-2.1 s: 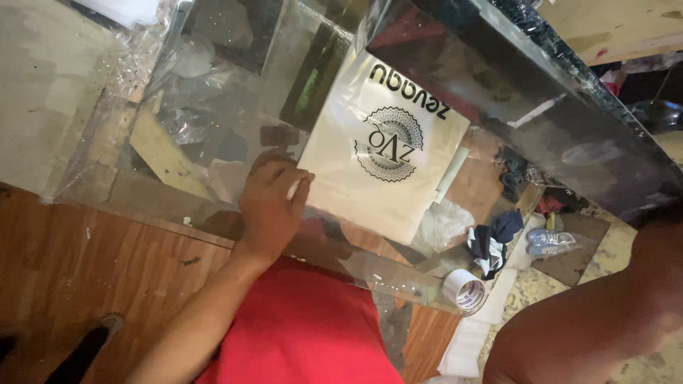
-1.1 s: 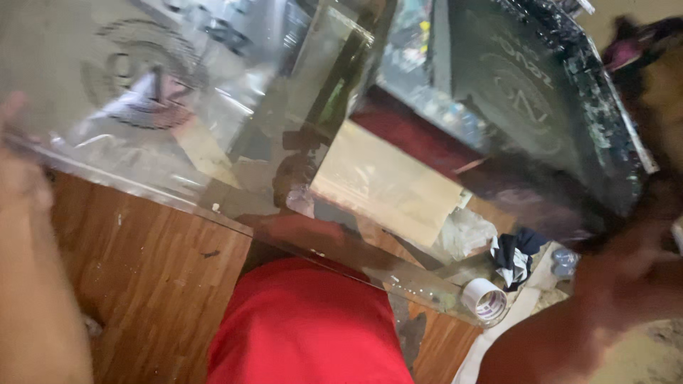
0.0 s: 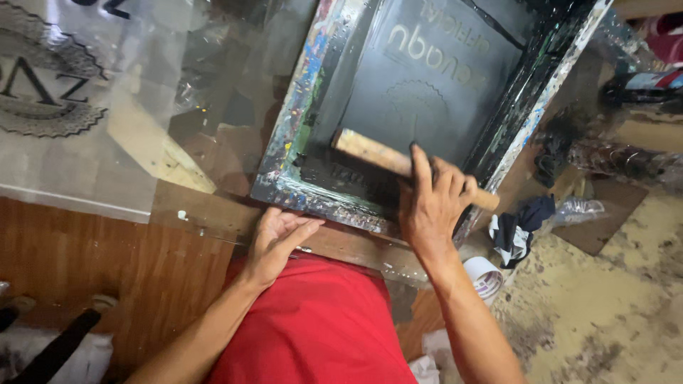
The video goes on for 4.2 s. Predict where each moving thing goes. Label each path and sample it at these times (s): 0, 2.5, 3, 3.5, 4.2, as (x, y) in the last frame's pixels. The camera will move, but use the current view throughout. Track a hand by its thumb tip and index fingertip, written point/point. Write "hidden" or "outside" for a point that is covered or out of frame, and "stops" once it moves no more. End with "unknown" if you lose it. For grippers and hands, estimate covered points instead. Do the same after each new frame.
paint-stained screen printing frame: (427, 91) hidden (553, 88) (459, 107) (430, 89)
wooden squeegee: (414, 171) hidden outside (479, 218) outside
clear plastic bag with logo: hidden (394, 160) (200, 141) (2, 272) hidden
left hand: (317, 227)/(305, 203) (312, 201)/(304, 192) (29, 182)/(0, 169) (336, 290)/(314, 253) (319, 241)/(292, 236)

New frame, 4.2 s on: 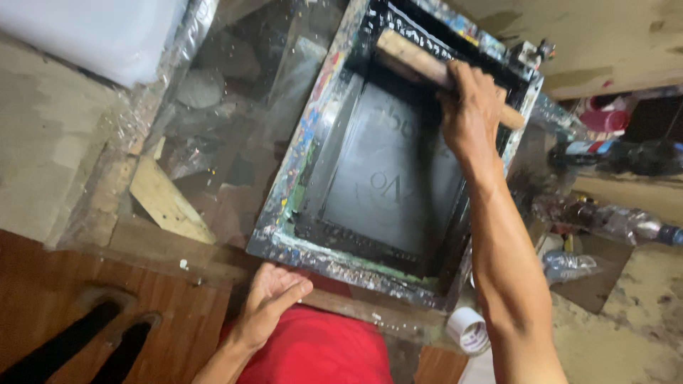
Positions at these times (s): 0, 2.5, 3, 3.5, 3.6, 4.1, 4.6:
paint-stained screen printing frame: (400, 155) hidden hidden (465, 168) (450, 173) (404, 178) (400, 150)
wooden squeegee: (448, 80) hidden hidden (641, 175) (623, 195) (425, 257) (390, 227)
clear plastic bag with logo: hidden (355, 219) (356, 226) (175, 195) (140, 186) (90, 256) (90, 256)
left hand: (307, 286)/(282, 282) (289, 231)/(287, 230) (301, 236)/(303, 232) (45, 207)/(40, 198) (3, 224)/(3, 208) (306, 314)/(279, 290) (301, 271)/(286, 254)

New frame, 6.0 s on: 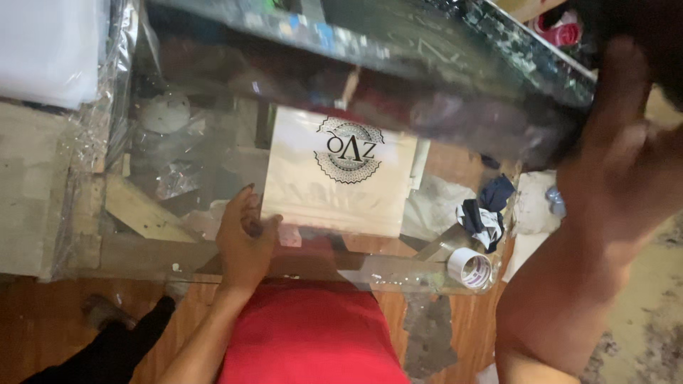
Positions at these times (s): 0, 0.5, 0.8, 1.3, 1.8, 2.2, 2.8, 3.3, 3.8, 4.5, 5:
paint-stained screen printing frame: (384, 48) (392, 44) (388, 52) (382, 67) (350, 95) (352, 118) (356, 114) (353, 112) (342, 108) (339, 100) (366, 84)
wooden squeegee: (646, 32) (644, 49) (643, 60) (642, 77) (437, 169) (391, 105) (366, 113) (358, 184) (383, 38) (425, 185) hidden
clear plastic bag with logo: (344, 149) (348, 151) (348, 150) (303, 155) (154, 179) (62, 269) hidden hidden hidden hidden hidden
clear plastic bag with logo: hidden hidden hidden (354, 183) hidden hidden hidden hidden hidden hidden (328, 153)
left hand: (277, 218)/(251, 190) (276, 200)/(276, 198) (276, 204)/(276, 202) (200, 220)/(176, 207) (211, 262)/(172, 253) (293, 261)/(267, 259) (292, 254)/(277, 254) (286, 237)/(280, 237) (283, 235)/(284, 240) (318, 281)/(294, 234) (270, 202)/(262, 193)
right hand: (627, 46)/(630, 33) (619, 55)/(610, 8) unknown

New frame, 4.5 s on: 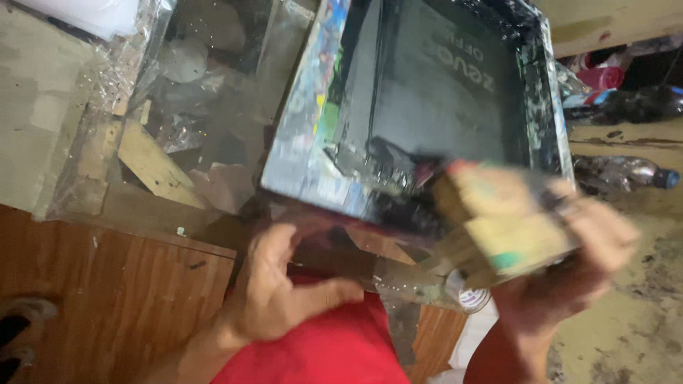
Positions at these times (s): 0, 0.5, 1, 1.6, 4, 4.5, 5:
paint-stained screen printing frame: (427, 107) (457, 96) (485, 86) (447, 119) hidden hidden hidden
wooden squeegee: (499, 219) hidden hidden (575, 161) hidden hidden hidden
clear plastic bag with logo: hidden (387, 156) (400, 165) hidden hidden hidden hidden
clear plastic bag with logo: hidden hidden hidden (365, 223) (379, 143) (383, 151) (251, 135)
left hand: (357, 289)/(336, 233) (300, 188)/(294, 177) (295, 187)/(293, 187) unknown

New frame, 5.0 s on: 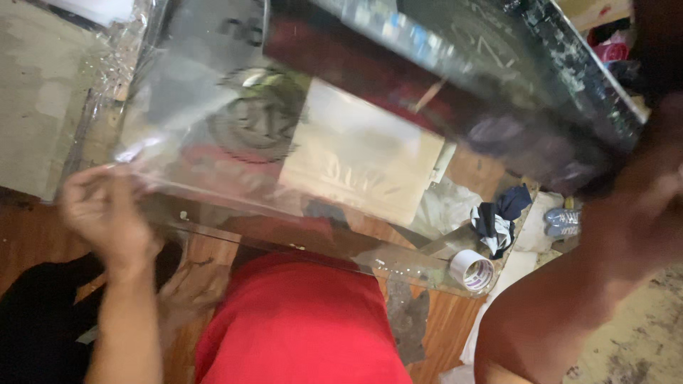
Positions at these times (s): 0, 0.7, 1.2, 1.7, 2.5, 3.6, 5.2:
paint-stained screen printing frame: hidden (398, 94) (394, 98) (388, 88) (392, 92) (392, 92) (461, 68)
wooden squeegee: hidden (404, 197) (438, 59) outside (386, 179) (426, 122) (679, 54)
clear plastic bag with logo: (251, 117) (88, 201) hidden hidden hidden hidden hidden
clear plastic bag with logo: (363, 144) hidden hidden hidden hidden hidden (268, 132)
left hand: (123, 169)/(109, 173) (306, 234)/(286, 212) (309, 223)/(280, 224) (307, 220)/(288, 213) (298, 206)/(288, 202) (308, 229)/(280, 218) (123, 163)/(92, 154)

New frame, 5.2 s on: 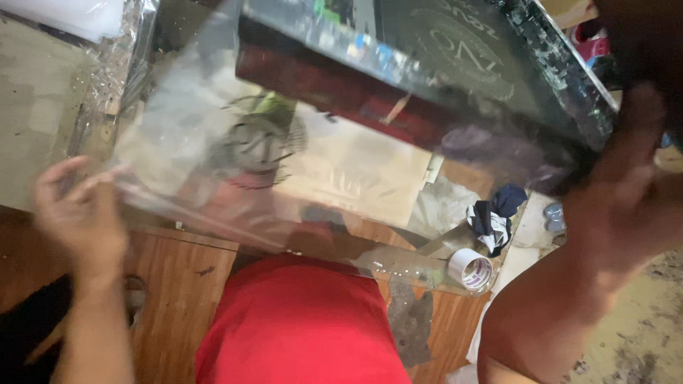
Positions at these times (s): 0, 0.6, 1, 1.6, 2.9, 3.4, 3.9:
paint-stained screen printing frame: (438, 69) (388, 97) (385, 89) (378, 94) hidden hidden (461, 53)
wooden squeegee: (646, 48) (422, 171) (382, 174) (412, 47) hidden hidden (669, 23)
clear plastic bag with logo: (256, 139) (165, 143) (165, 143) hidden hidden hidden hidden
clear plastic bag with logo: (361, 160) hidden hidden hidden (368, 129) (365, 128) (281, 142)
left hand: (111, 175)/(79, 168) (301, 247)/(274, 227) (293, 221)/(275, 212) (296, 216)/(281, 202) (292, 173)/(288, 171) (295, 171)/(298, 158) (149, 184)/(141, 171)
right hand: (640, 99)/(671, 91) (435, 194)/(442, 158) (374, 190)/(377, 154) (400, 70)/(414, 24) unknown

